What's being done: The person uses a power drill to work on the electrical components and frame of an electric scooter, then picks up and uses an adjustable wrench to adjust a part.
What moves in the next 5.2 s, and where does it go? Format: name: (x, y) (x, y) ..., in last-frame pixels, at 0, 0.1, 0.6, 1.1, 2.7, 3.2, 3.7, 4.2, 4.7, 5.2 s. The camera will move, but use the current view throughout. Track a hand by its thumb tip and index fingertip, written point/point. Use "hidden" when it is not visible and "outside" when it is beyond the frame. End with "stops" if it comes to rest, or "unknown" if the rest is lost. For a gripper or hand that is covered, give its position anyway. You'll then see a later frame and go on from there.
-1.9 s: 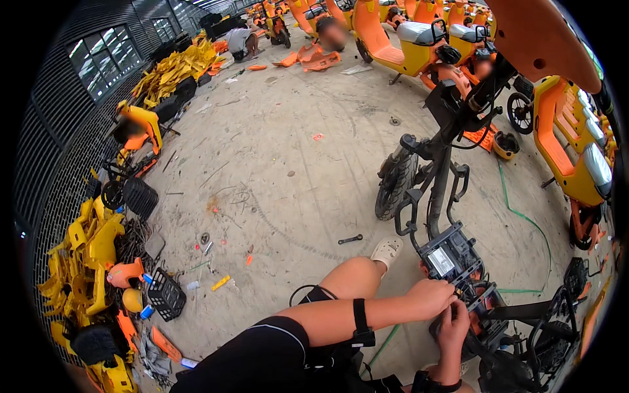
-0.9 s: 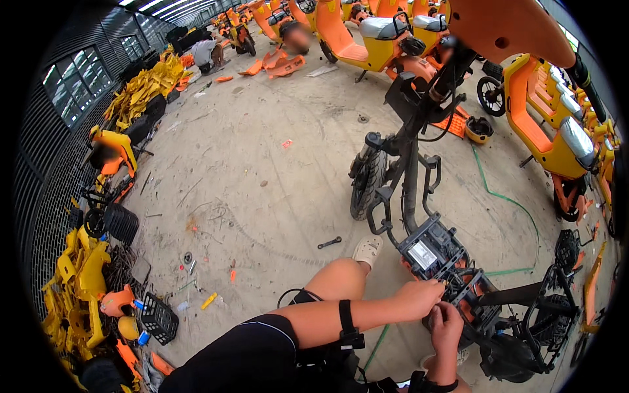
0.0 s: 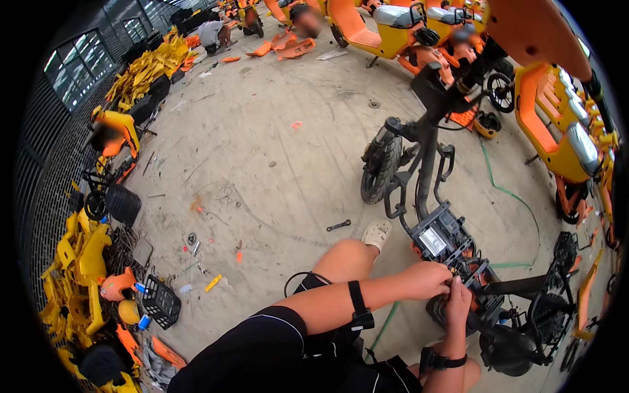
small metal screwdriver bit: hidden hidden hidden hidden hidden hidden hidden (398, 249) (385, 255) (384, 253)
left hand: (448, 290)/(445, 284) (451, 286)/(447, 281) (467, 280)/(472, 272) (451, 216)/(453, 207) (435, 239)/(440, 232) (443, 238)/(450, 231) (412, 237)/(417, 229) (395, 253)/(401, 244) (383, 258)/(388, 249) (385, 256)/(388, 246)
right hand: (460, 276)/(447, 290) (464, 280)/(452, 294) (466, 297)/(463, 308) (478, 265)/(472, 273) (419, 264)/(425, 259) (414, 265)/(416, 254) (393, 258)/(393, 250) (384, 274)/(391, 265) stops

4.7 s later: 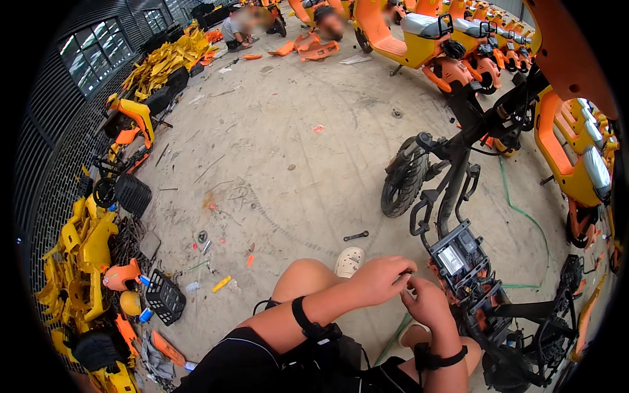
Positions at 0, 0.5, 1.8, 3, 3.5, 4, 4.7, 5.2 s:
small metal screwdriver bit: (407, 274) (406, 272) (400, 279) (406, 274) (409, 274) (401, 261) hidden hidden
left hand: (407, 278)/(413, 269) (409, 276)/(412, 266) (400, 276)/(397, 268) (381, 251)/(381, 240) (235, 277)/(234, 278) (207, 251)/(209, 253) (242, 226)/(239, 220) (250, 217)/(247, 208)
right hand: (403, 294)/(408, 283) (401, 294)/(406, 283) (392, 280)/(395, 275) (400, 280)/(406, 281) (403, 280)/(412, 283) (396, 267)/(408, 271) (431, 207)/(432, 206) (447, 206)/(449, 202)

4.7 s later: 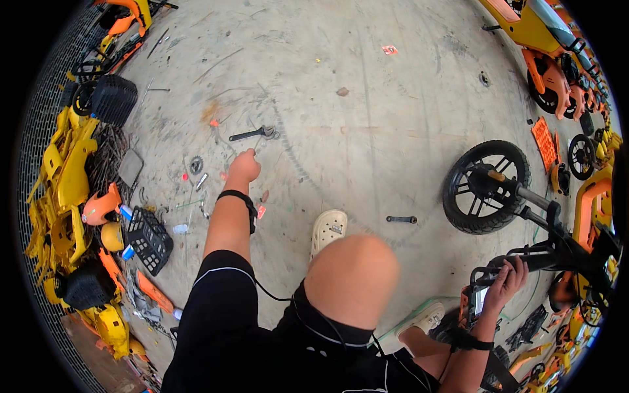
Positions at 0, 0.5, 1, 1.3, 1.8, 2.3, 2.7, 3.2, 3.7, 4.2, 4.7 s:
black adjustable wrench: (253, 134) (252, 135) (273, 145) (312, 183) (307, 191) (278, 196) (287, 243) (522, 356) (520, 339) (532, 338) (514, 344)
small metal screwdriver bit: hidden hidden hidden hidden hidden hidden (432, 323) (520, 329) (513, 333) hidden hidden
left hand: (254, 165)/(251, 154) (265, 146)/(263, 130) (283, 178)/(285, 158) (298, 185)/(305, 173) (300, 182)/(305, 180) (269, 200)/(265, 199) (297, 274)/(327, 256) (522, 351)/(525, 340) (518, 339)/(519, 324) (525, 336)/(523, 332) (498, 335)/(505, 327)
right hand: (507, 268)/(506, 264) (519, 277)/(521, 269) (521, 278)/(516, 274) (519, 277)/(514, 274) (516, 270)/(515, 268) (503, 252)/(506, 256) (434, 332)/(435, 328) (515, 337)/(507, 332) (509, 338)/(501, 334) (510, 352)/(522, 332) (522, 338)/(511, 329)

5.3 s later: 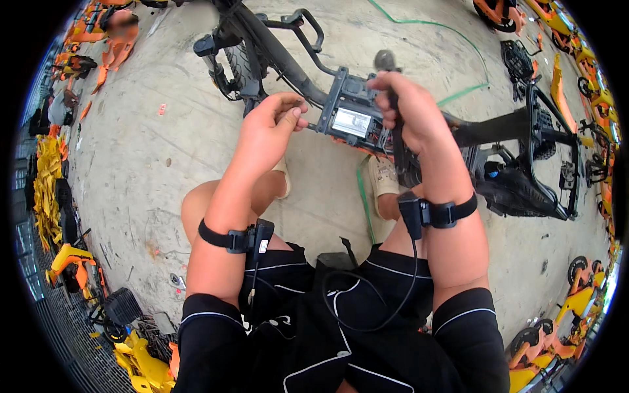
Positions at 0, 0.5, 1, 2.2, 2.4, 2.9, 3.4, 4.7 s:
black adjustable wrench: (395, 110) (371, 99) (324, 110) (302, 122) stops
small metal screwdriver bit: (308, 125) (306, 99) (295, 97) (283, 117) stops
left hand: (299, 112)/(301, 101) (308, 105)/(315, 97) (290, 105)/(294, 93) (281, 125)/(287, 110) unknown
right hand: (385, 77)/(374, 88) (384, 59)/(354, 78) (319, 105)/(319, 113) (299, 125)/(301, 130) (296, 124)/(299, 130) (296, 130)/(298, 134) (299, 129)/(295, 136) (299, 128)/(310, 148)

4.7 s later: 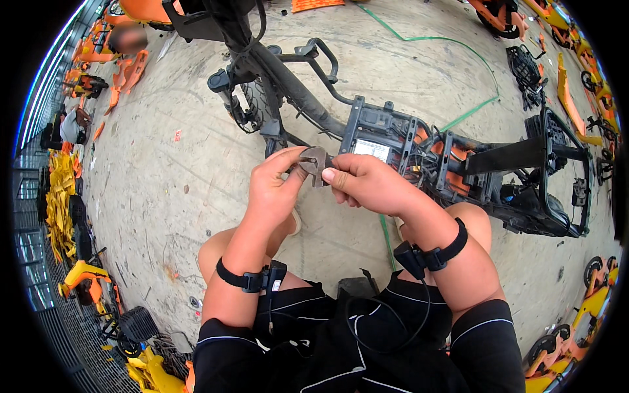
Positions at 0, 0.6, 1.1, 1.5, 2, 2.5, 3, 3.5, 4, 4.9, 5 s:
black adjustable wrench: (322, 169) (322, 169) (340, 181) (343, 184) (342, 184) (330, 174) (331, 175) (342, 183) (353, 166) (358, 164) (358, 164)
small metal screwdriver bit: (303, 161) (301, 162) (306, 153) (309, 155) (311, 154) (310, 157) (311, 163) (324, 182) (336, 156) hidden hidden
left hand: (305, 168)/(309, 153) (304, 168)/(306, 151) (305, 165)/(309, 151) (307, 166)/(309, 154) (309, 165)/(311, 155) (309, 168)/(313, 155) (305, 175)/(315, 161) (316, 186)/(326, 178) (333, 168)/(338, 159) (288, 145)/(281, 142) (289, 144)/(281, 141)
right hand: (322, 173)/(333, 190) (318, 175)/(330, 191) (323, 167)/(331, 189) (326, 168)/(333, 190) (327, 168)/(332, 190) (325, 170)/(336, 192) (328, 174)/(339, 194) (342, 187)/(355, 197) (346, 163)/(356, 177) (355, 147)/(353, 171) (356, 147)/(353, 170)

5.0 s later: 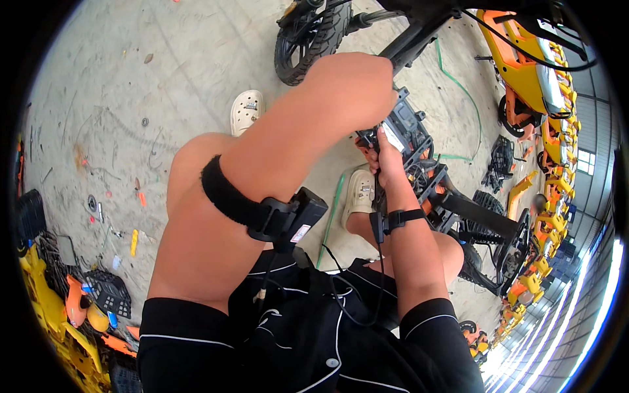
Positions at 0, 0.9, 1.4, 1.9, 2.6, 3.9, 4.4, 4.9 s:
black adjustable wrench: (374, 143) hidden hidden hidden hidden (361, 169) (371, 173) (370, 142)
left hand: (388, 97)/(369, 83) (399, 97)/(383, 85) (397, 97)/(380, 88) (397, 93)/(383, 84) (397, 100)/(381, 88) (369, 124)/(360, 122) (366, 125)/(362, 121) (372, 128)/(368, 123)
right hand: (383, 128)/(364, 145) (373, 129)/(362, 146) (369, 126)/(370, 123) (367, 132)/(373, 125) (352, 129)/(367, 117) (346, 140)/(352, 119) (358, 136)/(359, 140) (359, 138)/(367, 149)

